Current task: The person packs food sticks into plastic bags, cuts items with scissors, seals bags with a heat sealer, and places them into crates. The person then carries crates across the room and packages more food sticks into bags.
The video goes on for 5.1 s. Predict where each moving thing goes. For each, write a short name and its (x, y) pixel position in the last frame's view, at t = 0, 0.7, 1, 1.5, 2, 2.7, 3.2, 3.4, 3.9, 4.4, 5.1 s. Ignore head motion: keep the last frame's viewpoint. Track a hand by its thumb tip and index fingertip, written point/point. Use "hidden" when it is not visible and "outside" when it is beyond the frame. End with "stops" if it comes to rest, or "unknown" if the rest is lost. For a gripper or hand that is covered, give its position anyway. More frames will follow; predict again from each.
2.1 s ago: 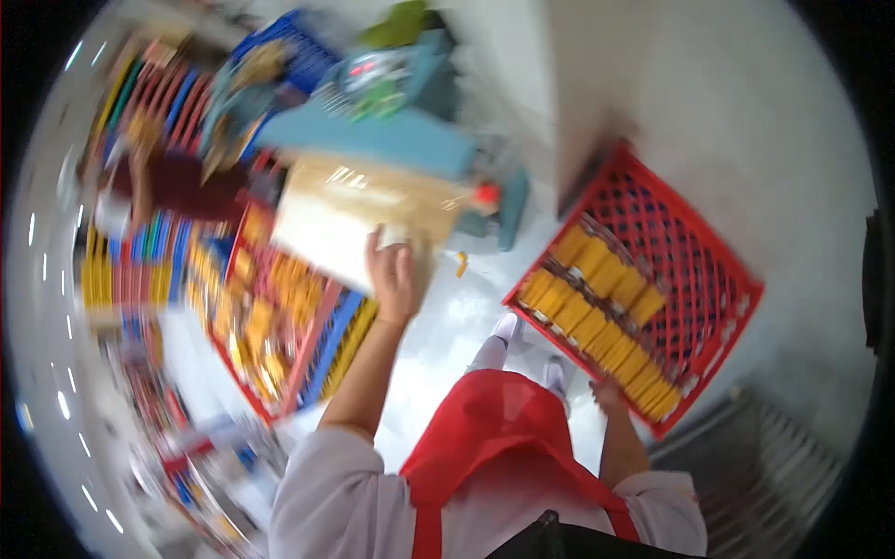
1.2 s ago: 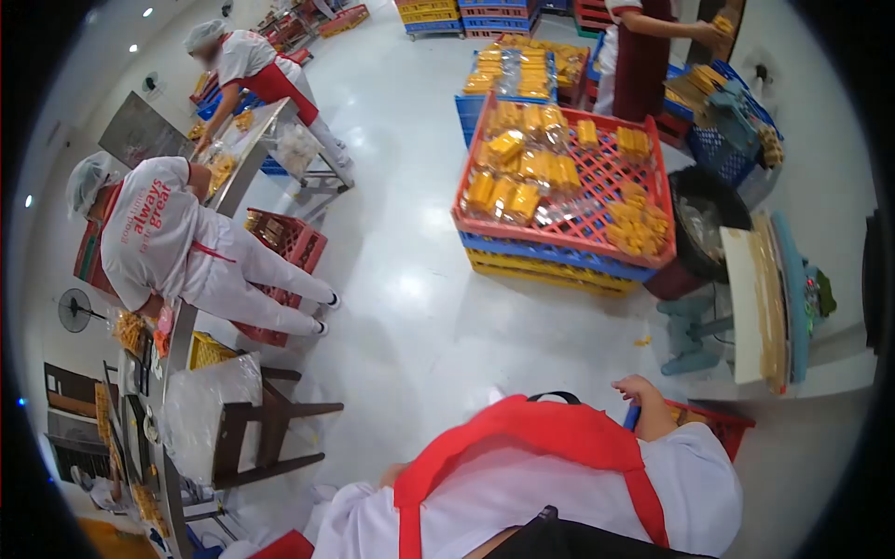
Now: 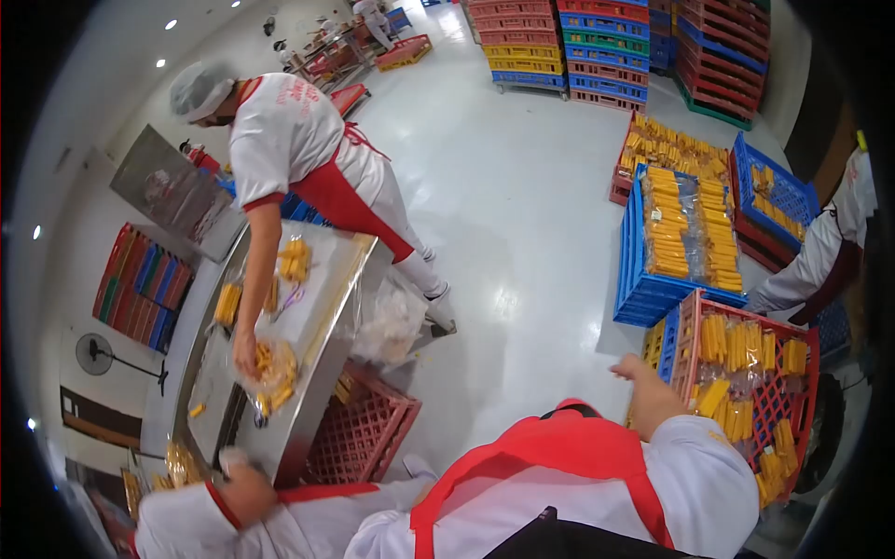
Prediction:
left hand: (450, 478)/(449, 481) (449, 254)/(450, 263) (432, 203)/(431, 213) (415, 116)/(420, 121) (399, 105)/(401, 106) (402, 67)/(402, 71) (404, 53)/(403, 56) (411, 31)/(412, 33) (416, 30)/(416, 32) (427, 17)/(427, 19) (423, 20)/(423, 21)
right hand: (607, 373)/(617, 375) (578, 192)/(582, 194) (546, 148)/(552, 149) (522, 98)/(527, 103) (469, 64)/(472, 67) (453, 42)/(457, 43) (464, 36)/(465, 36) (468, 31)/(468, 32) (451, 15)/(453, 16) (461, 15)/(462, 16) (449, 3)/(452, 4)

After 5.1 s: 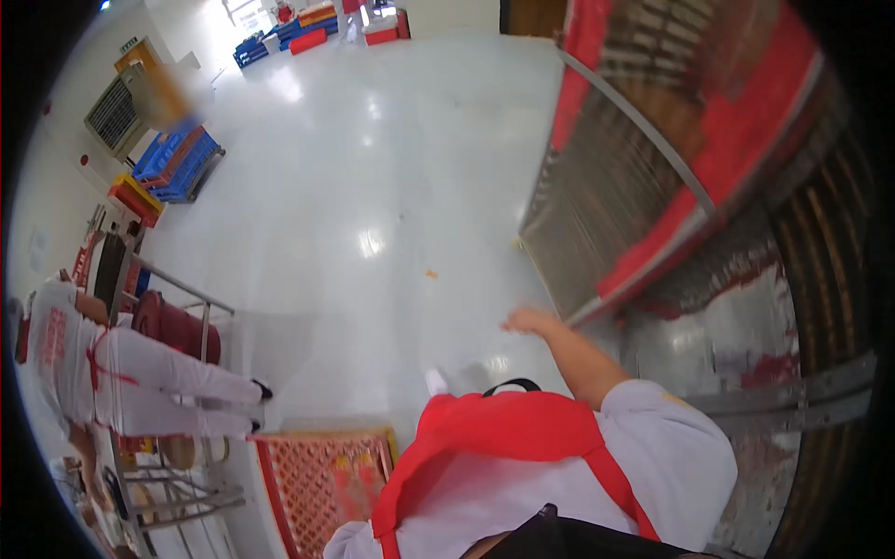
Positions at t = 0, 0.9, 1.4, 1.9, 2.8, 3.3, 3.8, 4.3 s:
left hand: (390, 490)/(395, 499) (348, 190)/(344, 198) (398, 62)/(397, 67) (464, 56)/(462, 59) (596, 49)/(594, 50) (624, 58)/(621, 59) (698, 84)/(697, 86) (692, 84)/(690, 84)
right hand: (502, 331)/(515, 334) (478, 124)/(476, 128) (497, 107)/(495, 113) (550, 88)/(552, 92) (619, 84)/(617, 88) (667, 89)/(667, 92) (697, 100)/(696, 103) (735, 121)/(735, 124)

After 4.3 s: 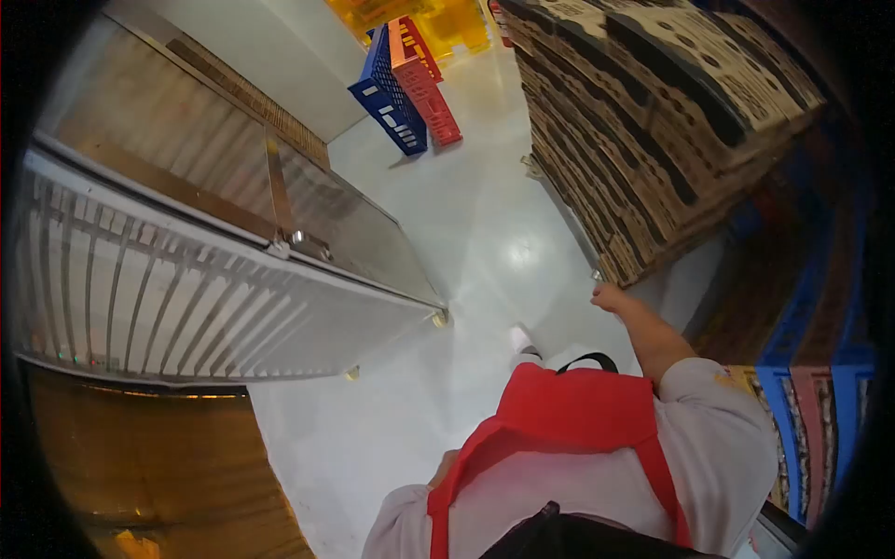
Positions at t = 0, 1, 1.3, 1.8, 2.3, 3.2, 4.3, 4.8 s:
blue plastic crate: (389, 98) (389, 98) (389, 98) (389, 98) (400, 87) (405, 105) (423, 143) (423, 135)
pink-red plastic crate: (424, 84) (424, 84) (424, 84) (424, 84) (420, 71) (442, 82) (472, 109) (480, 118)
left hand: (462, 440)/(465, 444) (391, 188)/(393, 198) (365, 142)/(367, 144) (355, 63)/(356, 67) (365, 66)/(366, 75) (388, 81)/(390, 91) (412, 141)/(416, 152) (404, 147)/(406, 161)
right hand: (593, 306)/(595, 303) (476, 108)/(486, 111) (436, 73)/(444, 75) (403, 39)/(412, 40) (393, 43)/(407, 48) (438, 49)/(448, 57) (472, 91)/(482, 102) (490, 105)/(502, 116)

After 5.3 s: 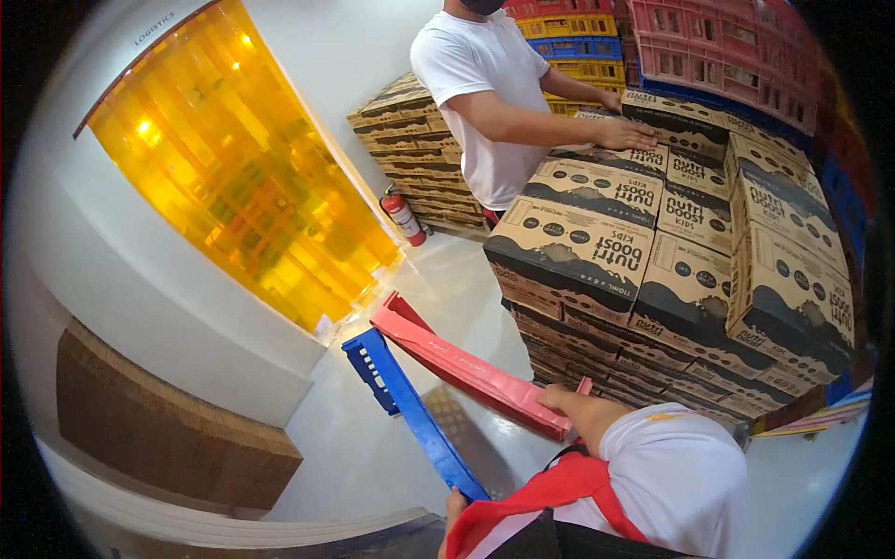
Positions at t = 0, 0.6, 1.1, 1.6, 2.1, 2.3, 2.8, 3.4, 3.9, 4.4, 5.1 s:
blue plastic crate: (415, 415) (409, 416) (415, 430) (416, 431) (428, 427) (427, 432) (434, 454) (463, 480) (463, 480) (481, 486) (496, 506)
pink-red plastic crate: (468, 370) (467, 373) (467, 379) (466, 378) (468, 376) (467, 374) (529, 395) (538, 428) (547, 426) (571, 443) (622, 461)
left hand: (455, 486)/(461, 495) (454, 480)/(461, 491) (454, 479)/(462, 492) (453, 483)/(464, 493) (472, 470)/(483, 483) (469, 477)/(486, 480) (476, 524)/(487, 531) (517, 555)/(523, 558) (523, 554)/outside outside outside
right hand: (534, 399)/(547, 398) (539, 396)/(548, 390) (536, 396)/(547, 387) (537, 397)/(546, 388) (535, 399)/(549, 399) (541, 400)/(555, 397) (618, 434)/(628, 433) (653, 461)/(663, 459) (653, 464)/(661, 460) (685, 497)/(688, 491) (750, 495)/(753, 492)

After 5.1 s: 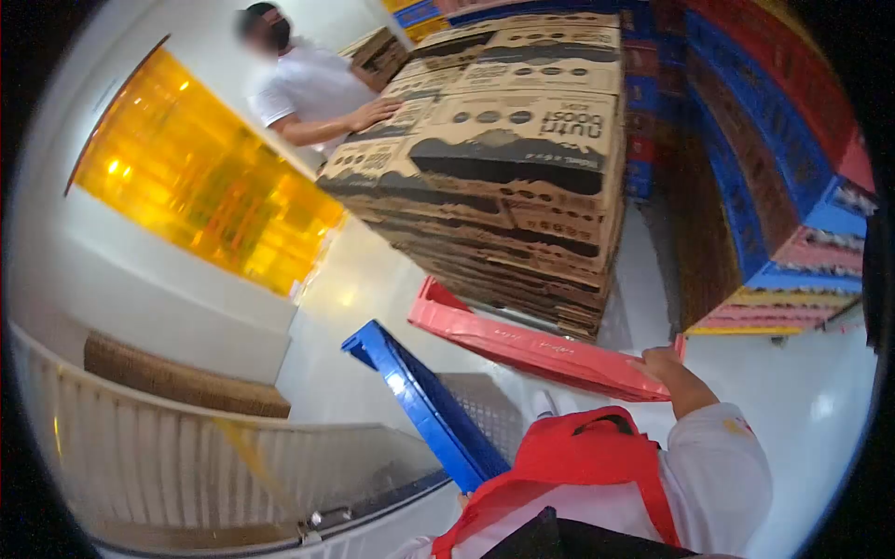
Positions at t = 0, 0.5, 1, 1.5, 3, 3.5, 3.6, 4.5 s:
blue plastic crate: (431, 408) (423, 393) (419, 390) (413, 394) (547, 527) (650, 544) (674, 529) (822, 419)
pink-red plastic crate: (538, 352) (537, 350) (535, 346) (538, 345) (720, 489) (778, 521) (783, 524) hidden
left hand: (464, 480)/(473, 486) (447, 446)/(460, 453) (429, 444)/(444, 446) (417, 443)/(430, 449) outside outside outside (817, 425)/(806, 429)
right hand: (632, 364)/(649, 364) (630, 366)/(648, 365) (601, 373)/(616, 361) (550, 345)/(567, 354) (741, 490)/(747, 492) (789, 529)/(783, 540) unknown

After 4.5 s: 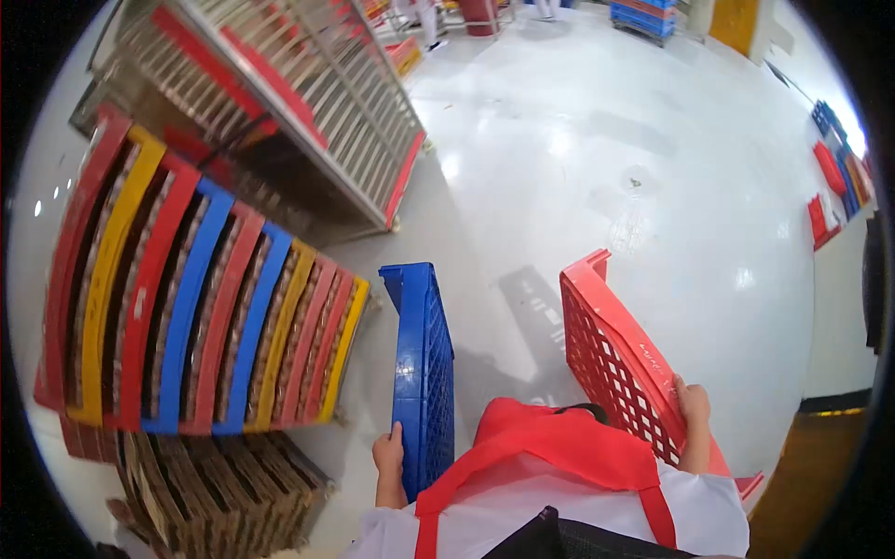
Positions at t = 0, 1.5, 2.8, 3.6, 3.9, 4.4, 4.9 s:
blue plastic crate: (422, 380) (450, 19) (357, 21) (310, 40) (302, 45) (290, 49) (268, 54)
pink-red plastic crate: (636, 380) (541, 8) outside (324, 18) (308, 25) (290, 35) (286, 48)
left hand: (396, 427)/(396, 444) (442, 21)/(442, 30) (360, 20)/(365, 23) (316, 32)/(321, 33) (310, 34)/(315, 35) (294, 35)/(297, 37) (246, 76)/(248, 77)
right hand: (678, 382)/(683, 404) (564, 0)/(576, 8) outside (330, 8)/(334, 9) (312, 16)/(315, 17) (294, 27)/(297, 28) (293, 36)/(298, 36)

